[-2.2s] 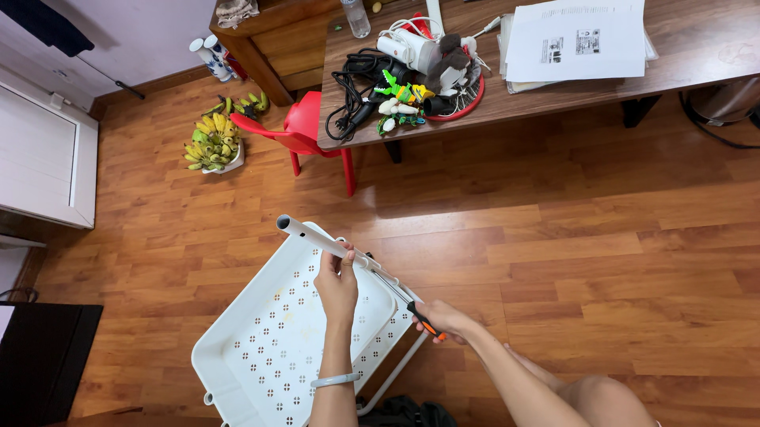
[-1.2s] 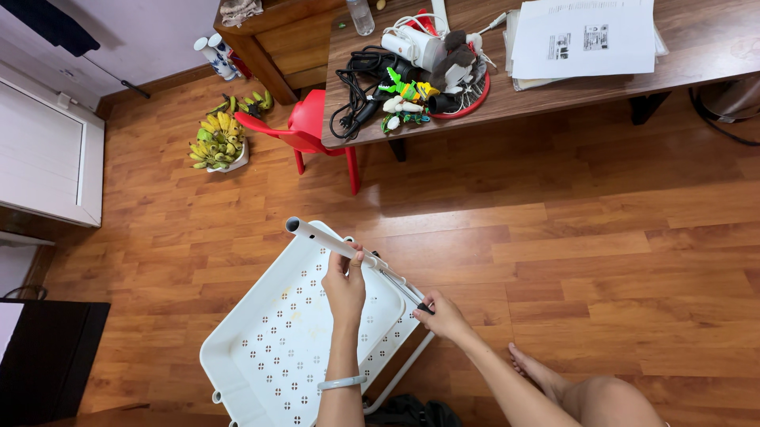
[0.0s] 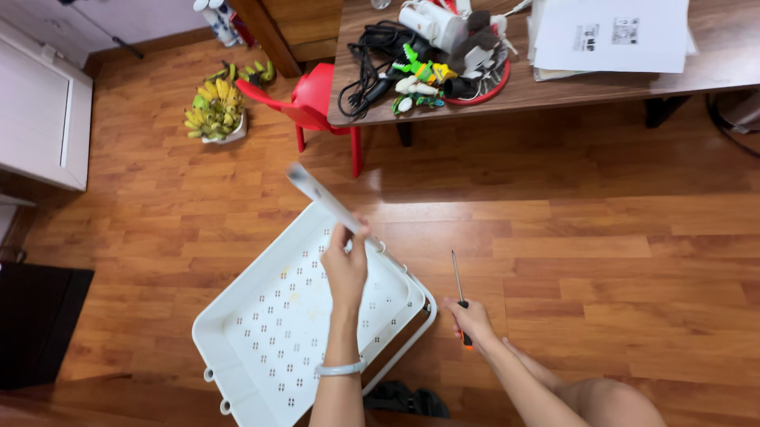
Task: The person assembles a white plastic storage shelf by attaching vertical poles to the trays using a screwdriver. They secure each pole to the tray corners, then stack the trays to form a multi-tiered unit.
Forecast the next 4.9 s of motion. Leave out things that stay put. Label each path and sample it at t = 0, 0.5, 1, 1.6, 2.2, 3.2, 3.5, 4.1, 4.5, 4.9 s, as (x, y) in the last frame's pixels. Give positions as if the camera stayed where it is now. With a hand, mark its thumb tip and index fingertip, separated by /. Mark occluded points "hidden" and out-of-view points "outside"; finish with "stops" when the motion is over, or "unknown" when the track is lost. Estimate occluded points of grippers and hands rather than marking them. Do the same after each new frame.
screwdriver with black and orange handle: (461, 301) (452, 290) (380, 286) (382, 322) (459, 321) (315, 410) (296, 397) (288, 375) (314, 376) (258, 426)
white metal pole: (336, 211) (129, 373) outside hidden hidden hidden hidden hidden hidden hidden
left hand: (364, 223)/(359, 216) (186, 358)/(187, 339) outside outside (390, 390)/(387, 375) (284, 408)/(308, 403) (261, 393)/(288, 391) (256, 340)/(269, 342) (281, 338)/(297, 330) (234, 404)/(233, 391)
right hand: (446, 301)/(446, 306) (435, 295)/(435, 294) (357, 297)/(364, 298) (372, 333)/(378, 325) (441, 323)/(446, 329) (407, 307)/(408, 303) (403, 320)/(404, 317) (335, 313)/(332, 309) (292, 327)/(287, 314) (311, 358)/(298, 330)

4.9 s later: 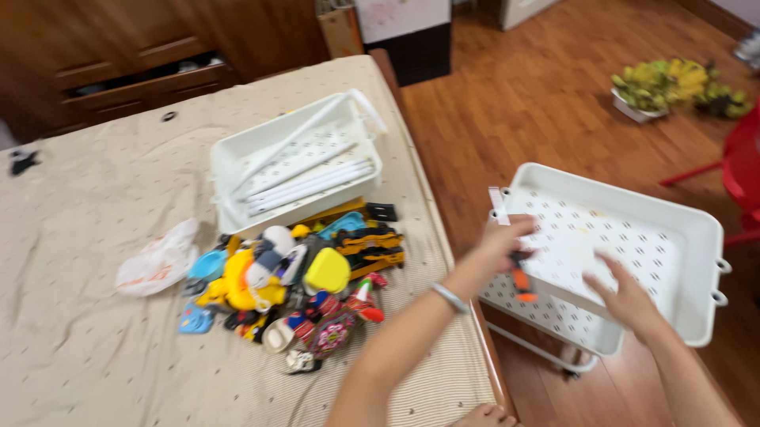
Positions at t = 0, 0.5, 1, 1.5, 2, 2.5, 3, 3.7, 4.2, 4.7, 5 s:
screwdriver with black and orange handle: (513, 251) (346, 192) (475, 250) (474, 271) (472, 272) (471, 249) (319, 219) (222, 248) (235, 250) (324, 230) (515, 272)
white perforated plastic tray: (608, 251) (608, 251) (608, 251) (613, 266) (616, 267) (641, 216) (442, 120) (306, 146) (301, 161) (290, 142) (290, 142)
left hand: (533, 226)/(534, 219) (337, 165)/(338, 169) (484, 227)/(485, 231) (503, 249)/(494, 257) (503, 259)/(499, 263) (497, 230)/(493, 232) (327, 188)/(330, 193) (217, 212)/(219, 223) (213, 213)/(226, 222) (310, 200)/(340, 210) (502, 218)/(530, 237)
right hand: (587, 279)/(598, 256) (551, 311)/(570, 279) (580, 335)/(598, 310) (722, 361)/(708, 373) (697, 365)/(685, 361) outside/(725, 313) (564, 167)/(544, 167) (495, 159)/(476, 162) (589, 220)/(568, 215) (527, 261)/(511, 253) outside/(605, 390)

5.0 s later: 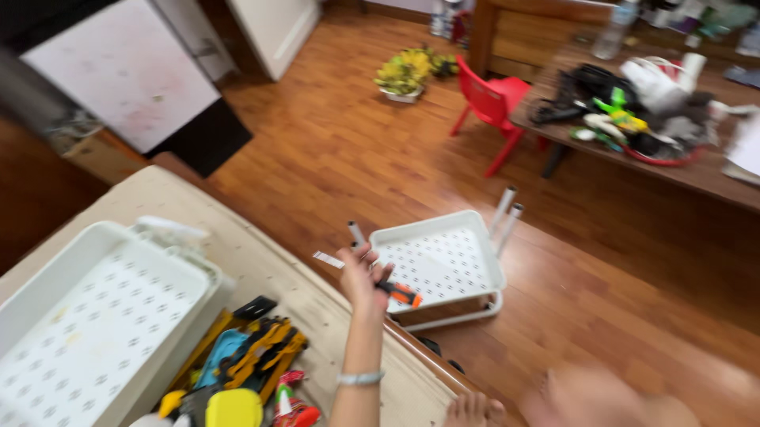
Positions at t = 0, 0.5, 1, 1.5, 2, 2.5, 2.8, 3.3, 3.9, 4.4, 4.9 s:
screwdriver with black and orange handle: (375, 281) (410, 276) (402, 285) (397, 285) (418, 267) (516, 294) (504, 283) (505, 267) stops
white wheeled cart base with tray and four poles: (436, 262) (436, 262) (436, 262) (436, 262) (436, 262) (436, 262) (457, 218) (471, 220) (468, 218) stops
left hand: (336, 251)/(366, 248) (381, 242)/(408, 242) (373, 251)/(400, 251) (370, 254)/(396, 254) (405, 234)/(419, 239) (513, 203)/(496, 195) (500, 194)/(496, 198) (512, 184)/(507, 189) stops
right hand: (445, 359)/(422, 342) (474, 343)/(450, 307) (443, 318)/(426, 272) (454, 304)/(447, 256) (433, 275)/(429, 271) (516, 299)/(515, 302) (506, 290)/(508, 292) (507, 273)/(509, 275) (508, 272)/(512, 273) (506, 274)/(510, 275) (506, 274)/(507, 279)

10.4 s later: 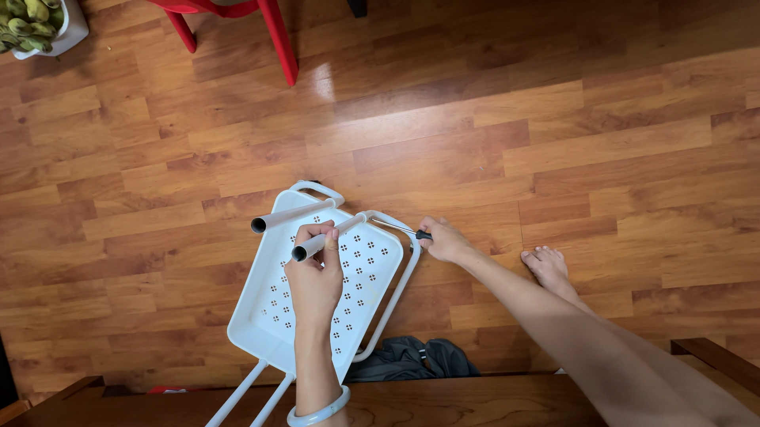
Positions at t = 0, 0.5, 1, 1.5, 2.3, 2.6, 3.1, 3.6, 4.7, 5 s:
screwdriver with black and orange handle: (416, 234) (417, 233) (424, 233) (449, 275) (457, 331) (474, 333) (420, 286) (373, 230) (388, 307) (388, 306)
white wheeled cart base with tray and four poles: (317, 286) (317, 286) (319, 287) (327, 301) (327, 301) (327, 301) (331, 296) (278, 310) (267, 278) (266, 277)
left hand: (334, 229)/(333, 234) (335, 231)/(334, 237) (337, 233)/(337, 237) (350, 280)/(346, 267) (362, 335)/(365, 328) (348, 356)/(337, 352) outside outside (286, 418)/(277, 407) (287, 415)/(278, 402)
right hand: (421, 240)/(423, 231) (419, 240)/(426, 232) (428, 240)/(433, 230) (450, 288)/(456, 274) (457, 345)/(459, 329) (479, 347)/(486, 335) (419, 294)/(420, 293) (374, 244)/(373, 240) (396, 312)/(392, 299) (397, 311)/(394, 298)

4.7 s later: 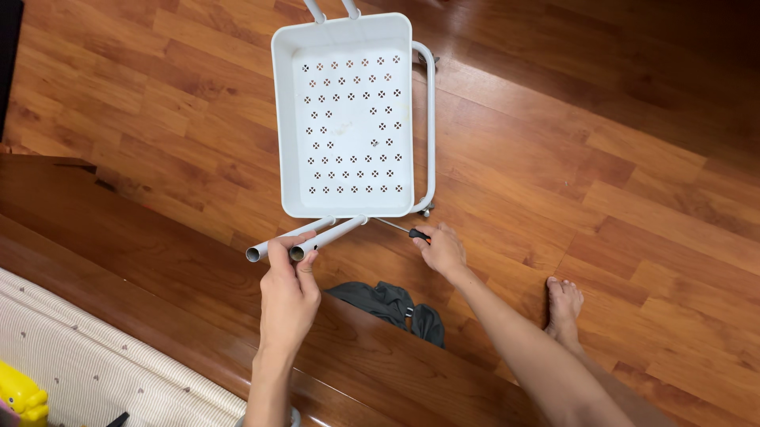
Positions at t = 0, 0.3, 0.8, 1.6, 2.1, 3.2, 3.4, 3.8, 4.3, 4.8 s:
left hand: (307, 251)/(302, 237) (308, 249)/(304, 234) (317, 225)/(331, 239) (312, 233)/(325, 254) (315, 236)/(322, 262) stops
right hand: (416, 239)/(417, 228) (418, 239)/(419, 227) (420, 236)/(418, 222) (414, 242)/(425, 236) (412, 239)/(421, 239) (406, 243)/(415, 244) (410, 244)/(418, 240) (405, 248)/(413, 248) stops

